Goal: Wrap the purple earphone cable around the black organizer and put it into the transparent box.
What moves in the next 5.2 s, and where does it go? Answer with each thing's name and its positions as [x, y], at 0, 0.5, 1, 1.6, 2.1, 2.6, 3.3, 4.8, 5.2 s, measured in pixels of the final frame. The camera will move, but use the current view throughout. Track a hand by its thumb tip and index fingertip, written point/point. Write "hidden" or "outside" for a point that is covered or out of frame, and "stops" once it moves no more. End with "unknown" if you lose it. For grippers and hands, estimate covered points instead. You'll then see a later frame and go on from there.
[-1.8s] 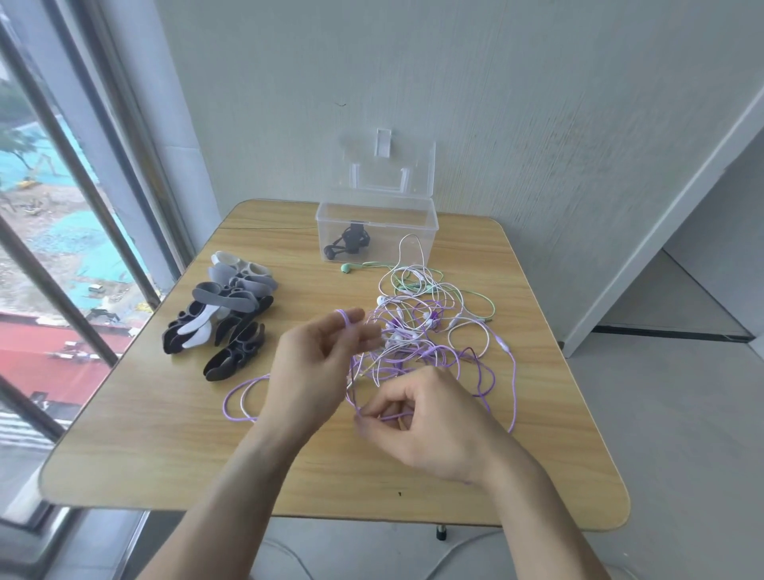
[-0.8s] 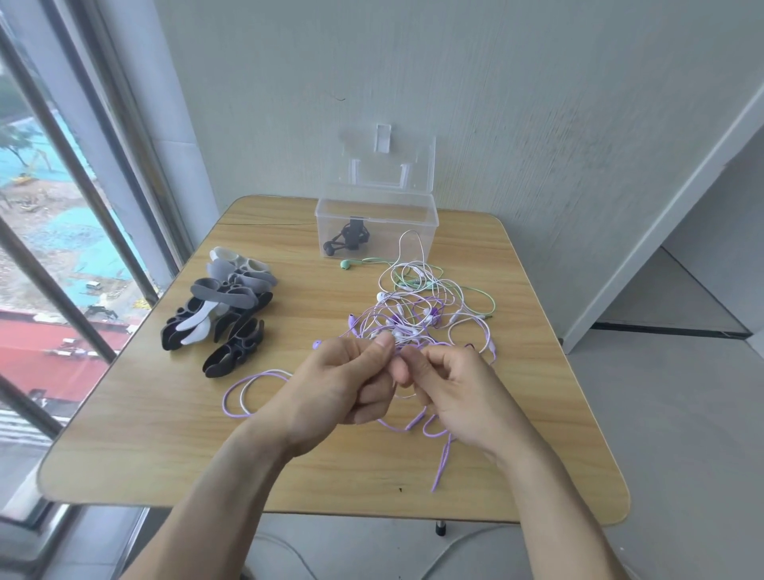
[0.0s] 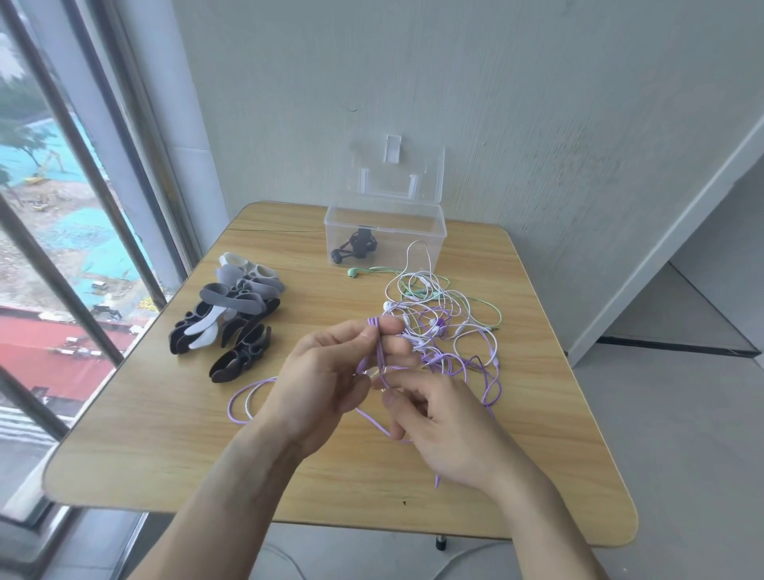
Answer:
purple earphone cable: [380, 349] [400, 359] [391, 359] [365, 337] [416, 384] [399, 373] [382, 366] [398, 376] [366, 345]
left hand: [376, 330]/[400, 329] [391, 365]/[401, 391] [377, 341]/[358, 364] [368, 330]/[384, 318] [412, 379]/[402, 403] [388, 342]/[376, 384] [366, 335]/[358, 357] [389, 368]/[379, 401] [339, 311]/[343, 337]
right hand: [386, 389]/[364, 388] [407, 366]/[403, 383] [436, 369]/[429, 355] [375, 395]/[376, 406] [401, 392]/[416, 396] [420, 382]/[423, 384] [430, 362]/[429, 375] [415, 368]/[427, 383] [420, 357]/[416, 387]

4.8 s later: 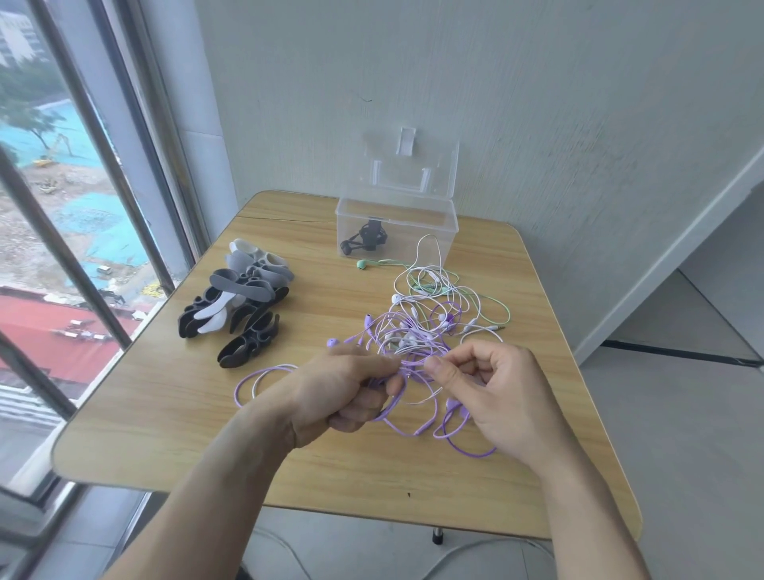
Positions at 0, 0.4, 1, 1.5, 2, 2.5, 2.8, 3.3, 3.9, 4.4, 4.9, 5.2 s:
purple earphone cable: [408, 368] [377, 336] [389, 322] [414, 375] [405, 362] [351, 316] [350, 316] [385, 319] [350, 295] [395, 325] [421, 356] [415, 367]
left hand: [399, 360]/[389, 392] [350, 301]/[355, 327] [390, 325]/[406, 310] [406, 362]/[386, 390] [404, 327]/[357, 356] [304, 281]/[315, 309] [325, 285]/[349, 278] [386, 320]/[404, 320] [356, 297]/[376, 298] [399, 334]/[410, 342] [416, 356]/[394, 382] [396, 366]/[408, 386]
right hand: [426, 361]/[437, 376] [431, 350]/[425, 380] [391, 380]/[385, 397] [406, 386]/[414, 385] [425, 352]/[430, 368] [427, 353]/[426, 371] [404, 371]/[402, 382] [413, 347]/[397, 353] [420, 356]/[413, 361] [453, 335]/[443, 338] [486, 355]/[462, 367] [445, 362]/[468, 397]

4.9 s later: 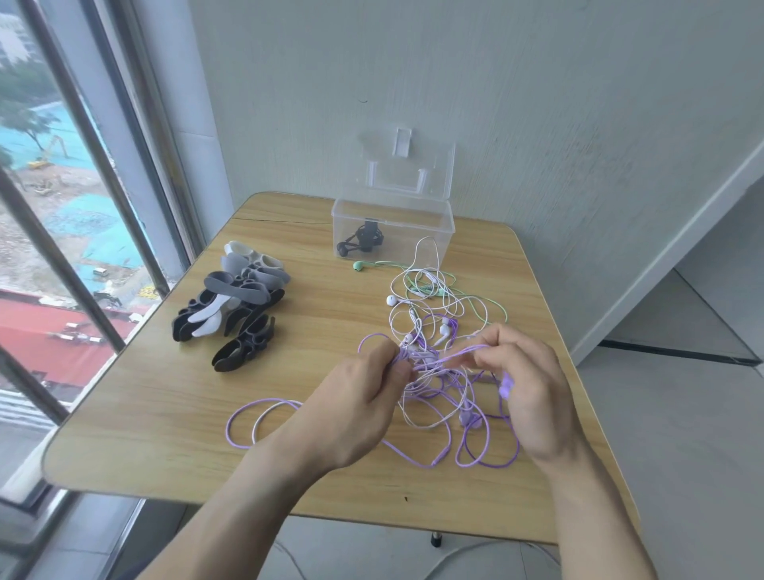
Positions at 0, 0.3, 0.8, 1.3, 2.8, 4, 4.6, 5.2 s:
purple earphone cable: [418, 359] [412, 370] [397, 342] [389, 329] [387, 350] [402, 350] [407, 353] [417, 347]
left hand: [412, 359]/[391, 385] [393, 368]/[405, 389] [390, 324]/[405, 347] [385, 326]/[410, 327] [384, 320]/[385, 372] [386, 305]/[403, 348] [374, 309]/[415, 389] [308, 308]/[305, 304]
right hand: [483, 357]/[459, 369] [441, 365]/[465, 400] [439, 345]/[436, 375] [393, 364]/[396, 390] [391, 354]/[382, 353] [403, 360]/[408, 362] [405, 353]/[398, 360] [431, 338]/[424, 341]

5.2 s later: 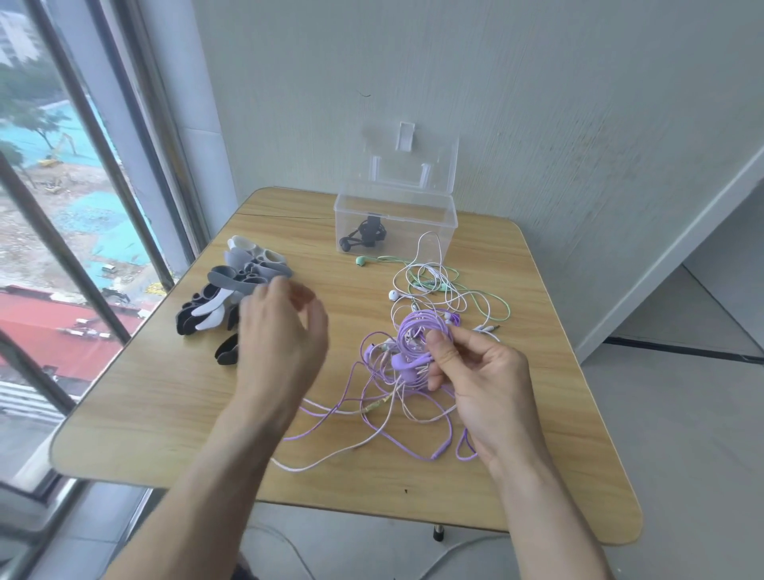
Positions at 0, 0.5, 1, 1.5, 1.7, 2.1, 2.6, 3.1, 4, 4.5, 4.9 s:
purple earphone cable: [418, 341] [418, 344] [413, 340] [412, 348] [422, 352] [426, 354] [429, 356] [425, 360] [419, 390] [426, 345] [429, 352]
black cable organizer: [228, 350] [264, 327] [320, 317] [378, 368] [393, 367] [395, 363] [390, 371] [393, 359] [421, 356] [417, 325] [413, 332]
left hand: [309, 301]/[306, 298] [264, 345]/[257, 333] [309, 314]/[325, 289] [398, 319]/[417, 336] [398, 324]/[408, 335] [398, 328]/[417, 335] [398, 330]/[419, 351] [395, 326]/[422, 337] [451, 371]/[450, 343] [416, 340]/[417, 314] [411, 347]/[410, 309]
right hand: [432, 332]/[425, 335] [428, 337]/[423, 343] [429, 335]/[414, 345] [424, 344]/[414, 350] [434, 342]/[422, 343] [440, 345]/[429, 333] [443, 340]/[430, 333] [436, 341]/[416, 353] [425, 388]/[408, 381] [433, 342]/[440, 321] [429, 343]/[433, 338]

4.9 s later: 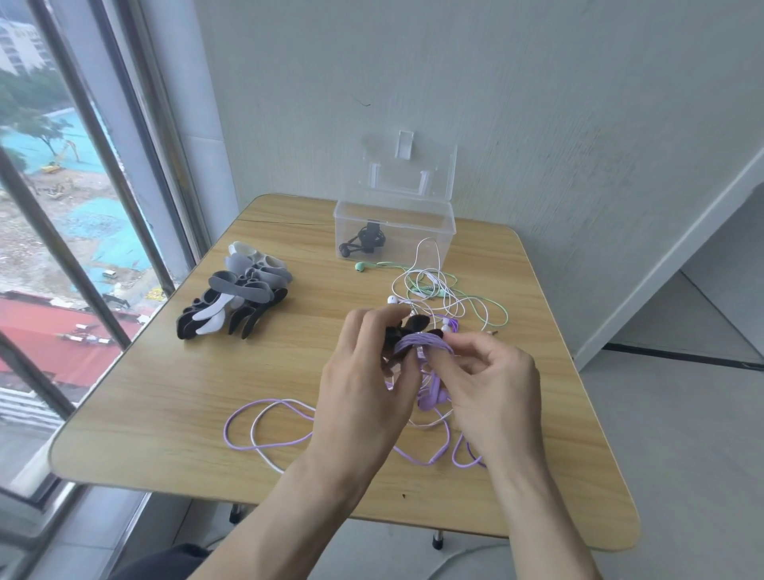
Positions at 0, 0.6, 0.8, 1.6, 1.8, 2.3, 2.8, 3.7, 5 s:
purple earphone cable: [426, 356] [415, 356] [414, 356] [415, 353] [413, 356] [407, 358] [419, 356] [406, 360] [376, 330]
black cable organizer: [407, 334] [394, 328] [399, 328] [397, 343] [395, 344] [390, 353] [402, 367] [403, 339] [372, 306]
left hand: [408, 352]/[408, 313] [393, 344]/[410, 326] [393, 341]/[412, 329] [402, 348]/[416, 339] [397, 349]/[415, 340] [402, 352]/[416, 349] [432, 356]/[430, 359] [386, 320]/[406, 339] [350, 306]/[383, 299]
right hand: [427, 348]/[430, 342] [420, 355]/[413, 356] [414, 357]/[417, 355] [431, 350]/[419, 344] [428, 358]/[419, 348] [426, 367]/[417, 350] [438, 359]/[423, 350] [428, 339]/[418, 340] [381, 359]/[360, 362]

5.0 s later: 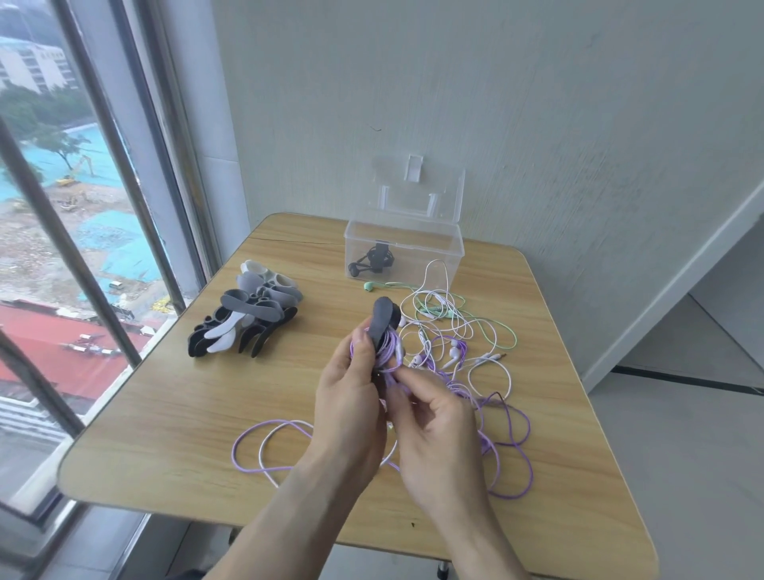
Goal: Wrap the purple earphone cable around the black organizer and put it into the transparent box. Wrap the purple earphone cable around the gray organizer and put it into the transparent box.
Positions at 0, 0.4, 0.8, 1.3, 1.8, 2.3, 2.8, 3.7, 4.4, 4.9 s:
purple earphone cable: [387, 353] [396, 355] [401, 352] [400, 344] [387, 336] [402, 302] [378, 219] [355, 257] stops
black cable organizer: [383, 329] [388, 332] [398, 338] [392, 330] [380, 319] [393, 282] [372, 208] [356, 251] stops
purple earphone cable: [487, 425] [487, 425] [487, 425] [487, 425] [487, 425] [487, 425] [487, 425] [407, 401] [407, 376] [390, 379]
left hand: [362, 328]/[394, 322] [366, 340]/[408, 345] [369, 343]/[396, 321] [376, 337]/[406, 319] [365, 324]/[396, 323] [390, 311]/[400, 301] [344, 312]/[348, 318] [391, 395]/[376, 386] [318, 289]/[318, 304] [319, 336]/[323, 360]
right hand: [391, 382]/[371, 385] [384, 384]/[389, 379] [393, 390]/[384, 380] [394, 382]/[386, 367] [367, 391]/[374, 370] [403, 310]/[394, 334] [387, 217]/[384, 224] [425, 318]/[420, 322] [448, 386]/[439, 360] [467, 353]/[474, 312]

